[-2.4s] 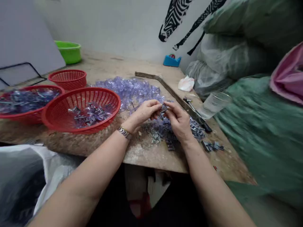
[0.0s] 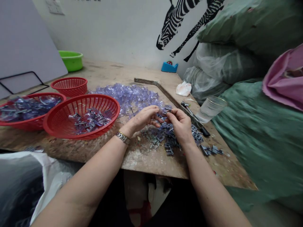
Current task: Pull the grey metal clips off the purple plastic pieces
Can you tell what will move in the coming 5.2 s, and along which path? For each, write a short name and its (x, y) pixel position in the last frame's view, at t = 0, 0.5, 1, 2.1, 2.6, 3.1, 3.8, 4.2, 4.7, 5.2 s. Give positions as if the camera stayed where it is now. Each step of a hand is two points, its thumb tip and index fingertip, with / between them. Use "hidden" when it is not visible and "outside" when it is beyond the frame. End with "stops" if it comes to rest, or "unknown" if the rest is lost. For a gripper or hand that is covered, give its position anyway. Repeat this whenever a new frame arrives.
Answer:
left hand: (162, 110)/(161, 113) (165, 114)/(159, 116) (162, 111)/(158, 114) (160, 111)/(157, 113) (160, 112)/(159, 114) (160, 114)/(158, 117) (161, 115)/(160, 119) (164, 111)/(160, 115) (162, 115)/(160, 119) (163, 118)/(159, 122)
right hand: (167, 113)/(167, 115) (166, 113)/(166, 115) (166, 113)/(169, 115) (165, 115)/(167, 118) (165, 115)/(167, 117) (165, 114)/(168, 117) (164, 115)/(168, 118) (164, 115)/(166, 117) (164, 116)/(166, 118) (165, 118)/(166, 121)

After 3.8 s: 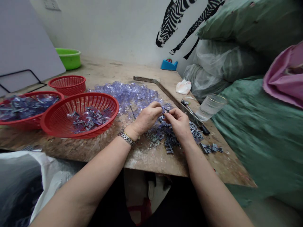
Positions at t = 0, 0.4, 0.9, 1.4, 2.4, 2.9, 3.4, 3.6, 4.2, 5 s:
left hand: (161, 113)/(160, 117) (164, 109)/(160, 113) (162, 114)/(160, 118) (163, 116)/(159, 120) (162, 114)/(160, 118) (166, 114)/(160, 120) (162, 115)/(160, 118) (162, 113)/(160, 117) (99, 74)/(109, 78) (155, 118)/(155, 122)
right hand: (164, 113)/(168, 116) (164, 113)/(166, 115) (164, 114)/(166, 116) (165, 116)/(166, 119) (163, 115)/(162, 112) (165, 114)/(165, 115) (164, 114)/(167, 110) (165, 113)/(168, 108) (162, 118)/(159, 117) (162, 119)/(159, 121)

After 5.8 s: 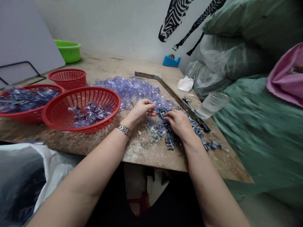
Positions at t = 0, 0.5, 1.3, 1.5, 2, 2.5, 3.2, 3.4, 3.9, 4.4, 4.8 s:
purple plastic piece: (154, 108) (154, 108) (155, 107) (155, 106) (158, 107) (163, 111) (159, 109) stops
grey metal clip: hidden hidden (163, 113) (165, 113) (172, 107) (170, 109) (166, 109) stops
left hand: (155, 106)/(153, 106) (155, 106)/(153, 106) (155, 106)/(154, 106) (155, 106)/(154, 106) (159, 109)/(156, 109) (165, 113)/(163, 113) (161, 108)/(157, 109) stops
right hand: (165, 117)/(163, 118) (165, 116)/(166, 119) (165, 115)/(166, 115) (166, 115)/(166, 113) (172, 107)/(173, 107) (170, 108)/(170, 111) (167, 109)/(169, 109) (166, 110)/(168, 111) (166, 110)/(168, 112) stops

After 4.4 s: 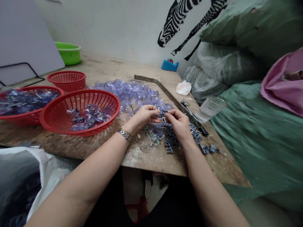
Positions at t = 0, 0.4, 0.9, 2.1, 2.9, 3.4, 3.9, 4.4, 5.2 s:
purple plastic piece: (160, 113) (160, 113) (161, 114) (165, 113) stops
left hand: (162, 112)/(157, 113) (161, 113)/(157, 114) (161, 114)/(159, 116) (164, 114)/(162, 117) (164, 112)/(161, 116) (162, 113)/(160, 117) (163, 114)/(161, 117) (164, 114)/(161, 118) (163, 114)/(163, 115)
right hand: (165, 114)/(166, 117) (164, 114)/(166, 118) (166, 114)/(167, 117) (167, 113)/(168, 116) (166, 114)/(167, 114) (163, 115)/(162, 112) (164, 114)/(163, 114) (166, 113)/(166, 115) (166, 114)/(169, 108)

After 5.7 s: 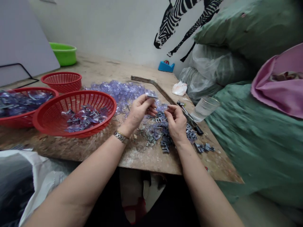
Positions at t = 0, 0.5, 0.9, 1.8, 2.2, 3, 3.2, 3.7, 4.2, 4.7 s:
left hand: (154, 98)/(153, 103) (110, 77)/(118, 76) (153, 109)/(153, 111) (154, 116)/(153, 118) (152, 115)/(152, 117) (154, 113)/(153, 115) (155, 113)/(153, 115) (156, 112)/(153, 113) (156, 112)/(153, 113) (158, 114)/(154, 114)
right hand: (165, 112)/(167, 107) (156, 122)/(154, 122) (158, 121)/(155, 123) (160, 122)/(156, 120) (158, 123)/(158, 124) (161, 117)/(163, 120) (165, 114)/(167, 115) (162, 114)/(164, 113) (162, 115)/(163, 115) (162, 115)/(164, 116)

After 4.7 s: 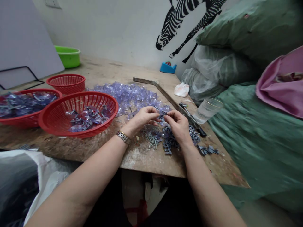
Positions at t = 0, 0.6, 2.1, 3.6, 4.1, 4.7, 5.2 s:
right hand: (164, 116)/(166, 118) (165, 116)/(167, 118) (163, 117)/(165, 120) (163, 116)/(165, 120) (164, 116)/(166, 121) (163, 118)/(166, 123) (162, 116)/(160, 116)

